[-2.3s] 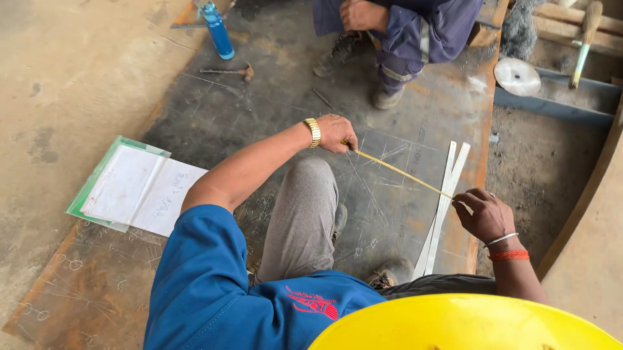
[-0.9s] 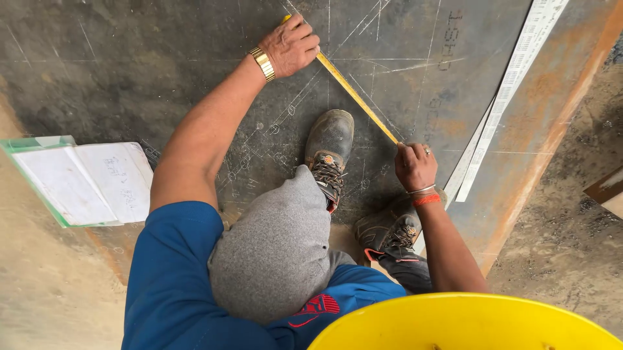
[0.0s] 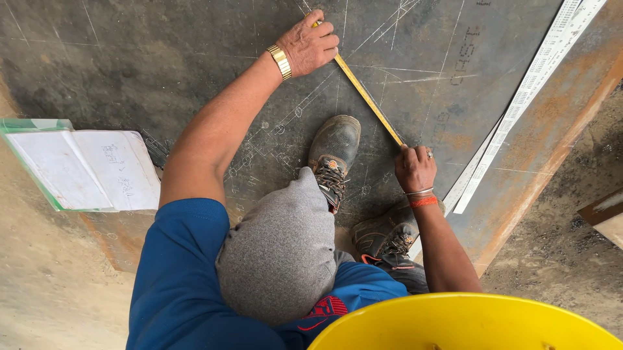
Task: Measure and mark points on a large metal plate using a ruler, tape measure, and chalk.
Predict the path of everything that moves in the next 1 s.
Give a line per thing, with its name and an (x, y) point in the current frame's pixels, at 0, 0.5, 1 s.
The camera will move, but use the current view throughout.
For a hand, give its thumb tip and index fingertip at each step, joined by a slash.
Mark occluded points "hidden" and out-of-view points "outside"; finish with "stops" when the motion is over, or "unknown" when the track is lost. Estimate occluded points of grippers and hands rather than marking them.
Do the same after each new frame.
right hand: (403, 150)/(403, 149) (411, 157)/(413, 156) (411, 156)/(414, 159)

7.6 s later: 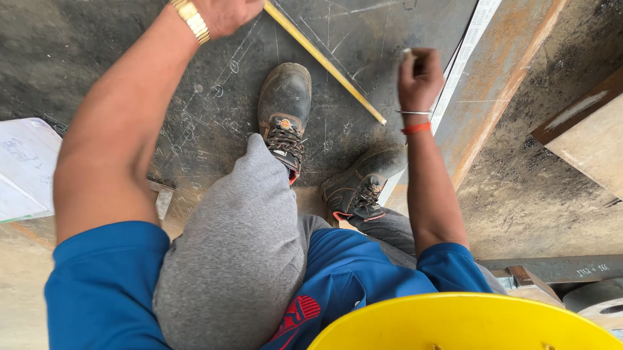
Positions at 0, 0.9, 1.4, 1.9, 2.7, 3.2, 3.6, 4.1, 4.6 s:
yellow tape measure: hidden (315, 134) (316, 136) (316, 138) outside outside outside outside outside
small white chalk piece: (406, 52) (344, 72) (333, 68) (328, 55) outside hidden hidden hidden hidden
right hand: (404, 56)/(406, 59) (345, 76)/(348, 75) (335, 67)/(339, 68) (326, 57)/(331, 60) outside outside outside outside outside

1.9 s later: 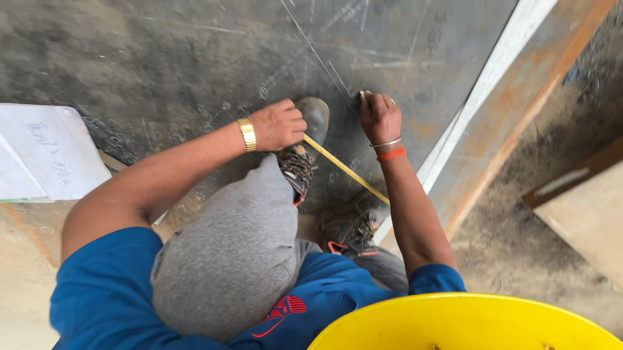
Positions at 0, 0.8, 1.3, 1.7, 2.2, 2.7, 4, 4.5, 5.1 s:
yellow tape measure: (339, 163) (380, 8) (374, 15) (376, 7) (381, 5) (382, 5) (377, 7) (376, 10) (372, 15)
small white chalk piece: (362, 94) (440, 36) hidden hidden hidden hidden hidden outside outside
left hand: (294, 135)/(290, 136) (301, 79)/(301, 77) (307, 81)/(305, 82) (307, 72)/(304, 72) (307, 71)/(306, 72) (309, 72)/(307, 73) (308, 71)/(305, 74) (312, 72)/(309, 76) (313, 72)/(310, 74)
right hand: (359, 96)/(364, 99) (457, 7)/(447, 25) outside outside outside outside outside outside outside

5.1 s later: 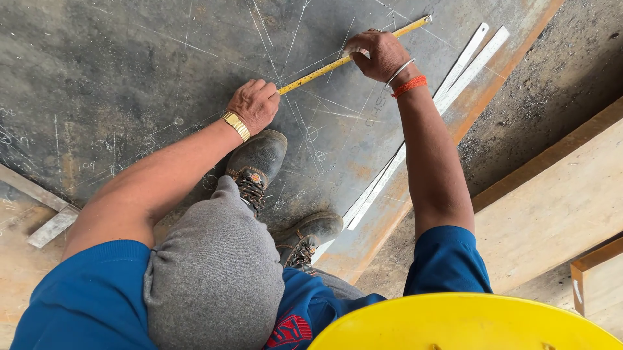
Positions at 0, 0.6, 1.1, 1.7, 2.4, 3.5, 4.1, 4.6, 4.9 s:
small white chalk piece: (348, 52) (342, 55) (344, 54) (365, 44) (390, 33) (382, 37) stops
right hand: (353, 50)/(348, 49) (348, 49)/(343, 52) (351, 52)/(348, 51) (351, 38)/(350, 38) (394, 28)/(389, 28) stops

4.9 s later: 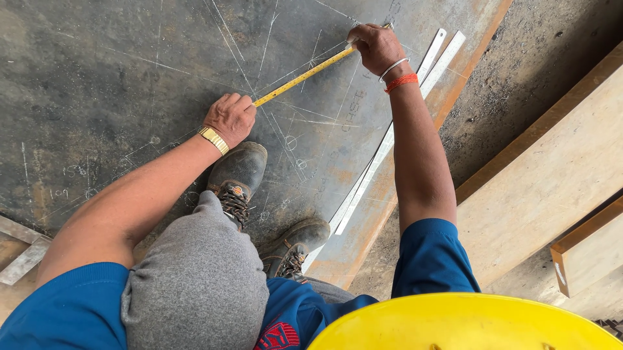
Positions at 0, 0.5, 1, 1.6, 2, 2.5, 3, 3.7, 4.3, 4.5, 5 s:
yellow tape measure: (313, 71) (313, 71) (313, 70) (314, 71) (313, 70) (289, 130) (311, 186) (312, 188) (306, 186) (305, 186) (321, 143)
small white chalk piece: (349, 46) (346, 50) (340, 39) (344, 48) (339, 46) (371, 50) (344, 44) (334, 50) (316, 69) (303, 63) (336, 160)
left hand: (252, 114)/(248, 114) (252, 113)/(248, 114) (251, 113)/(247, 115) (251, 113)/(248, 113) (251, 112)/(247, 115) (262, 140)/(259, 141) (263, 183)/(260, 183) (264, 183)/(259, 183) (263, 185)/(259, 182) (263, 185)/(259, 181) (257, 165)/(257, 165)
right hand: (356, 37)/(351, 39) (349, 42)/(345, 43) (346, 37)/(344, 37) (350, 42)/(345, 43) (348, 43)/(340, 39) (369, 51)/(368, 46) (346, 45)/(350, 44) (335, 52)/(337, 51) (315, 71)/(316, 69) (303, 69)/(304, 68) (339, 161)/(336, 152)

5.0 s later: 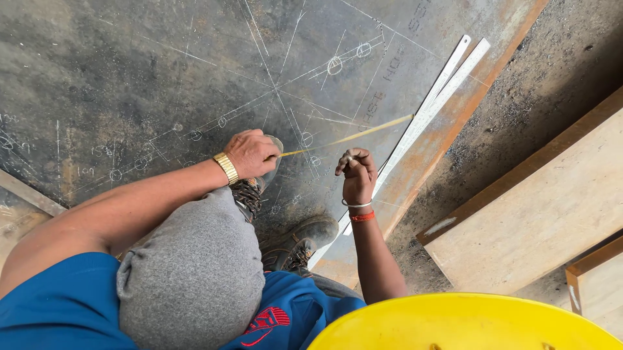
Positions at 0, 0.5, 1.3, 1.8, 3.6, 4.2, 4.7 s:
yellow tape measure: (336, 142) (342, 170) outside (216, 319) (256, 42) (251, 42) (252, 38)
left hand: (273, 159)/(273, 159) (265, 167)/(267, 164) (248, 321)/(267, 306) (160, 341)/(150, 321) unknown
right hand: (352, 160)/(351, 152) (381, 159)/(375, 163) outside (382, 296)/(371, 302) (294, 122)/(295, 114) (287, 117)/(290, 108) (287, 119)/(289, 111)

